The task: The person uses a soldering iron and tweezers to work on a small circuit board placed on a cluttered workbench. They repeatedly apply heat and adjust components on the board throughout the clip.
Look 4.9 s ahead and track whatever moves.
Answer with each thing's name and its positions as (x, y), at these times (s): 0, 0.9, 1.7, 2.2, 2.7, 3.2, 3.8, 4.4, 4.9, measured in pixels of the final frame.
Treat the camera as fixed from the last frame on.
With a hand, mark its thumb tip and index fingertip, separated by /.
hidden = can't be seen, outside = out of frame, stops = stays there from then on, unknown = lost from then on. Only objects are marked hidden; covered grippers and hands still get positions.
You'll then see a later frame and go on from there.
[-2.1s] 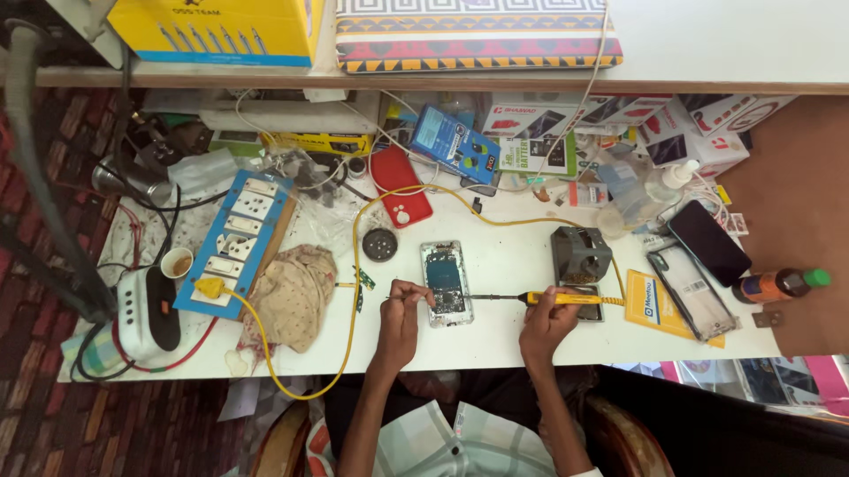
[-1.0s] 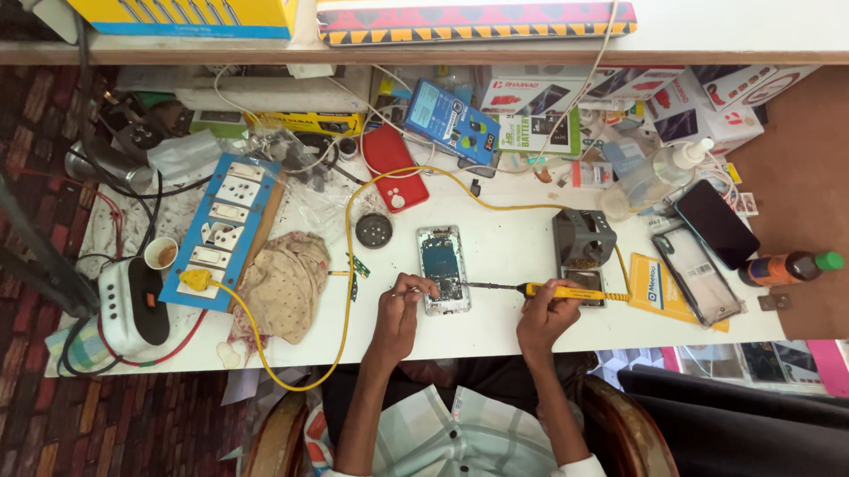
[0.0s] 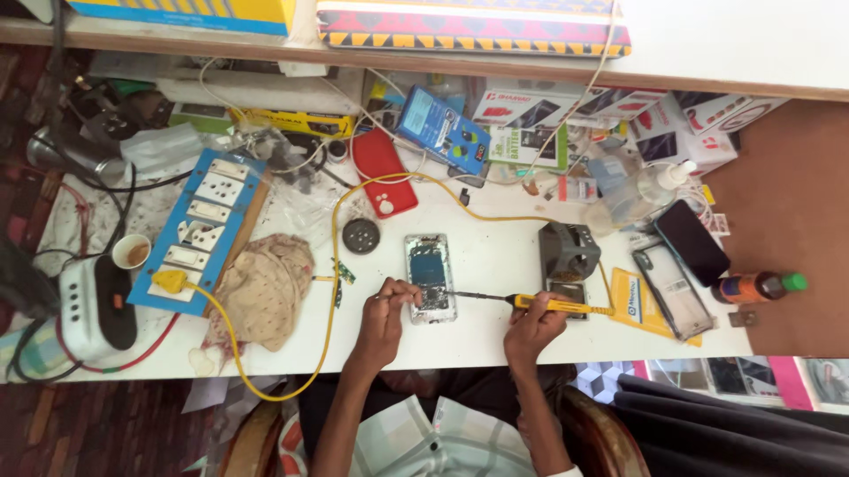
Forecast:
metal tweezers: (398, 295) (399, 296) (396, 298) (397, 293) (397, 302) (397, 298) (376, 286) (388, 268) (401, 287)
left hand: (403, 288)/(411, 300) (402, 291)/(411, 303) (401, 291)/(408, 301) (401, 294)/(407, 304) (398, 290)/(408, 303) (399, 294)/(409, 304) (361, 274)/(382, 286) (377, 257)/(396, 266) (395, 273)/(405, 272)

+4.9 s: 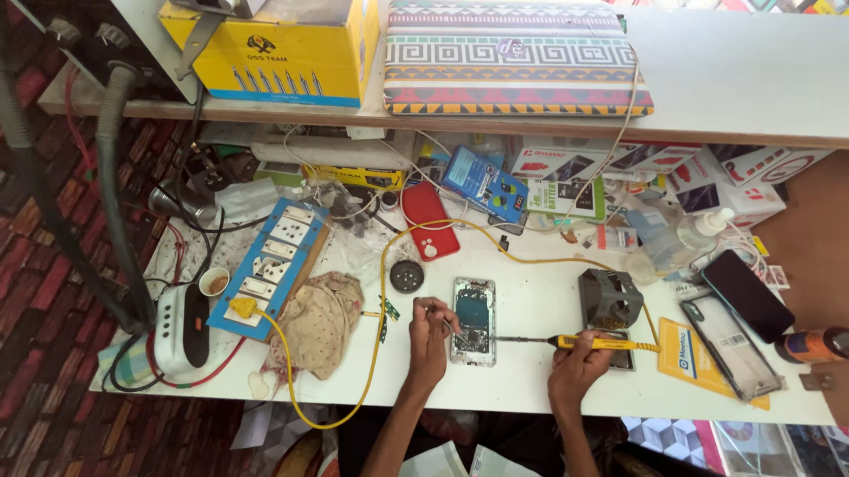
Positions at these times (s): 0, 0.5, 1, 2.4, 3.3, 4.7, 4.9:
yellow soldering iron: (578, 342) (578, 337) (577, 335) (583, 344) (583, 336) (597, 353) (590, 345)
metal tweezers: (442, 322) (450, 321) (448, 332) (447, 316) (451, 317) (457, 333) hidden
opened white phone with exposed circuit board: (474, 322) (474, 322) (474, 322) (474, 322) (474, 322) (492, 326) (490, 322)
left hand: (437, 308)/(446, 309) (447, 317)/(454, 325) (452, 320)/(459, 334) (439, 299)/(451, 308) (452, 311)/(459, 324) (481, 329)/(457, 323) (495, 325)/(449, 303)
right hand: (588, 332)/(583, 336) (584, 329)/(580, 331) (584, 326)/(579, 327) (592, 334)/(590, 337) (592, 329)/(587, 332) (610, 344)/(604, 344) (601, 337)/(596, 338)

